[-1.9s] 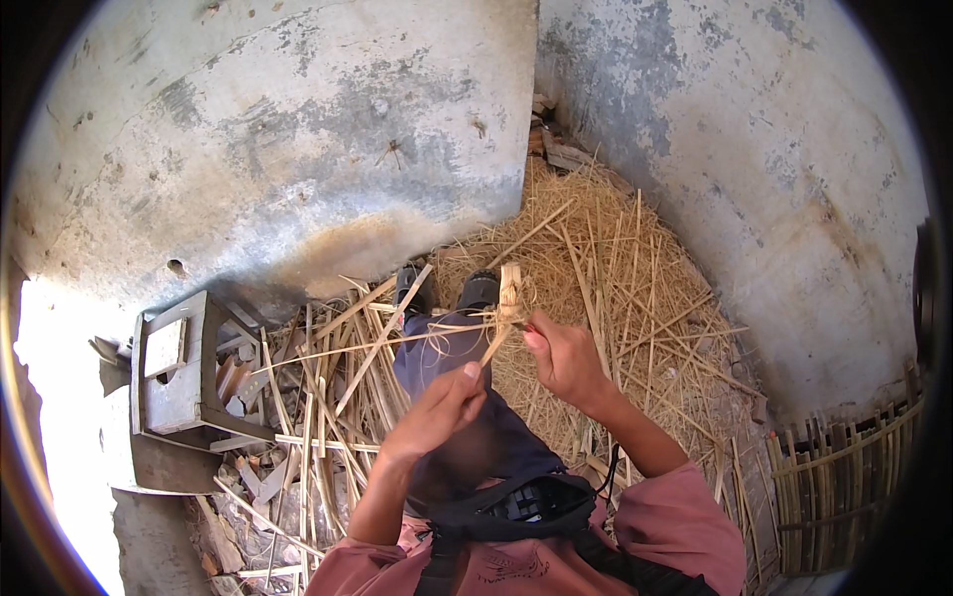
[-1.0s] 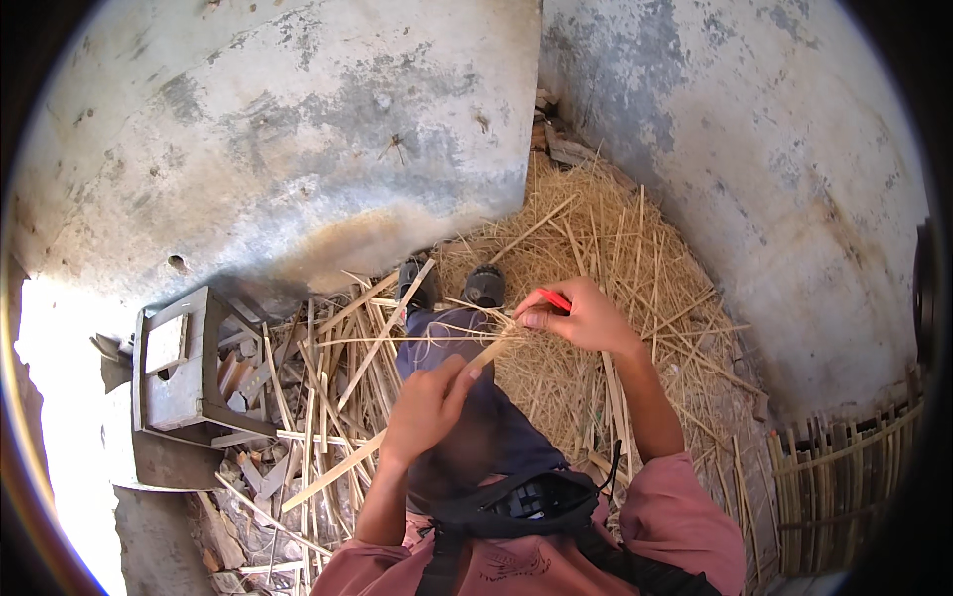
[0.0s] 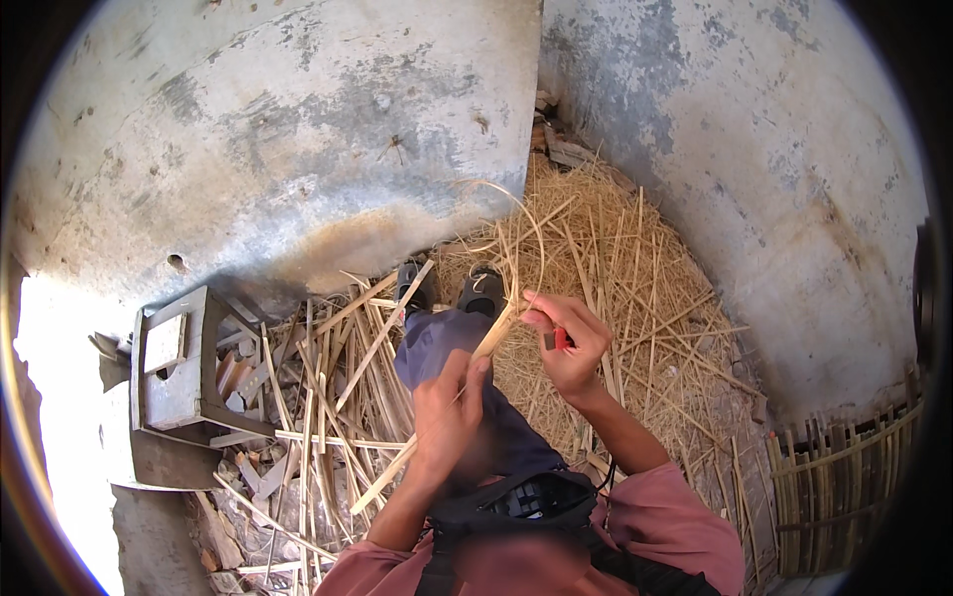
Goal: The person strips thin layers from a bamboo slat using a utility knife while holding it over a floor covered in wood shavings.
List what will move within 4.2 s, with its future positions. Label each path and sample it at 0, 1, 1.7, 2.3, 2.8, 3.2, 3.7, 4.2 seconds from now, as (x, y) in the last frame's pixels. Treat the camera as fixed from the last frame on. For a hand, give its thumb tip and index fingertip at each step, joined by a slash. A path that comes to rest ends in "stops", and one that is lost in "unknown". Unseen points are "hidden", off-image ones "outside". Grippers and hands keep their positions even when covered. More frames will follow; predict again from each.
bamboo slat: (459, 384) (441, 368) (424, 383) (431, 401) (428, 395) (424, 393) (437, 401) (445, 404)
red utility knife: (558, 338) (627, 283) (541, 338) (522, 335) (530, 313) (534, 316) (520, 331) (526, 325)
left hand: (482, 360)/(474, 374) (464, 356)/(455, 352) (462, 357)/(452, 341) (469, 362)/(458, 345) (470, 359)/(458, 342) (470, 358)/(460, 343) (476, 363)/(464, 367) (485, 367)/(477, 367)
right hand: (524, 309)/(529, 289) (616, 298)/(628, 266) (520, 343)/(532, 330) (513, 346)/(518, 328) (527, 313)/(529, 314) (530, 323)/(533, 321) (517, 339)/(526, 336) (526, 331)/(529, 321)

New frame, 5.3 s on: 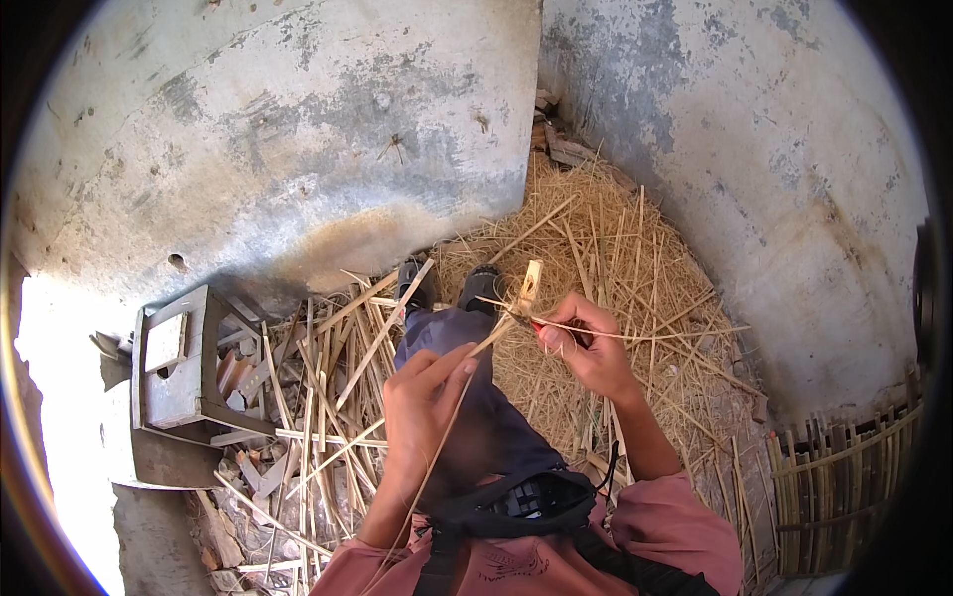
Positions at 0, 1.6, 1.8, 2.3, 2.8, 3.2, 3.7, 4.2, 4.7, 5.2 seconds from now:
bamboo slat: (444, 380) (440, 381) (436, 383) (451, 393) (465, 358) (476, 350) (473, 330) (466, 320) (469, 321) (478, 327)
red utility knife: (539, 326) (535, 333) (533, 339) (540, 353) (541, 333) (558, 322) (547, 348) (541, 311) (566, 281) (519, 323)
left hand: (469, 364)/(467, 345) (465, 359)/(458, 345) (465, 367)/(458, 350) (474, 377)/(473, 368) (452, 363)/(471, 387) (458, 352)/(471, 386) (461, 334)/(471, 358) (456, 323)/(456, 344) (459, 330)/(476, 352) (468, 333)/(478, 360)
right hand: (540, 333)/(547, 334) (534, 343)/(542, 346) (533, 345)/(540, 350) (535, 362)/(542, 356) (535, 341)/(540, 340) (553, 332)/(557, 322) (508, 353)/(521, 321) (500, 328)/(507, 295) (556, 279)/(547, 268) (503, 333)/(514, 320)

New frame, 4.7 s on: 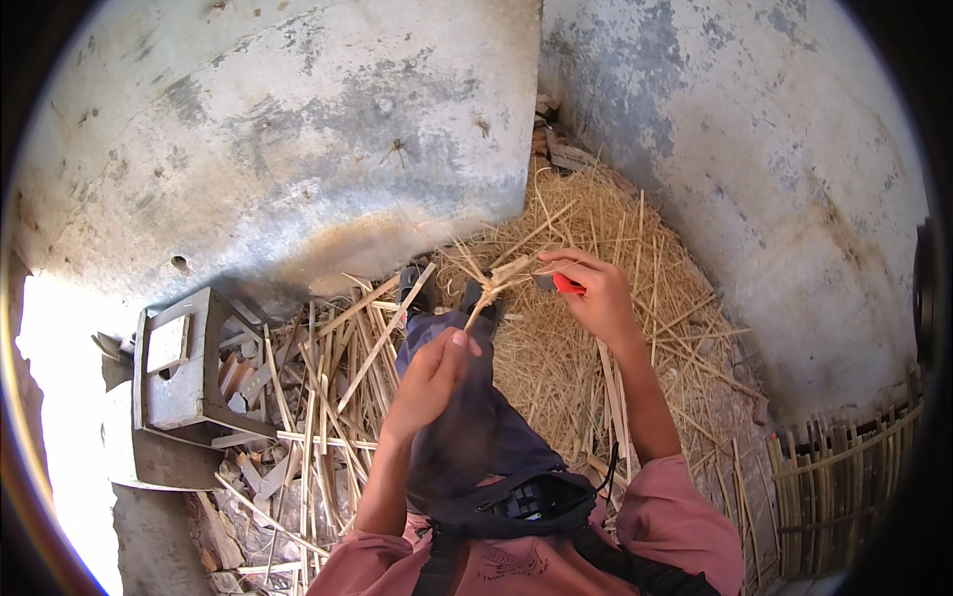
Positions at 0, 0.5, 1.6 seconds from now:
red utility knife: (564, 283) (518, 325) (514, 325)
left hand: (459, 332)/(476, 354) (468, 335)/(478, 362) (479, 346)/(475, 361)
right hand: (555, 282)/(545, 271) (502, 335)/(513, 322) (496, 329)/(513, 321)

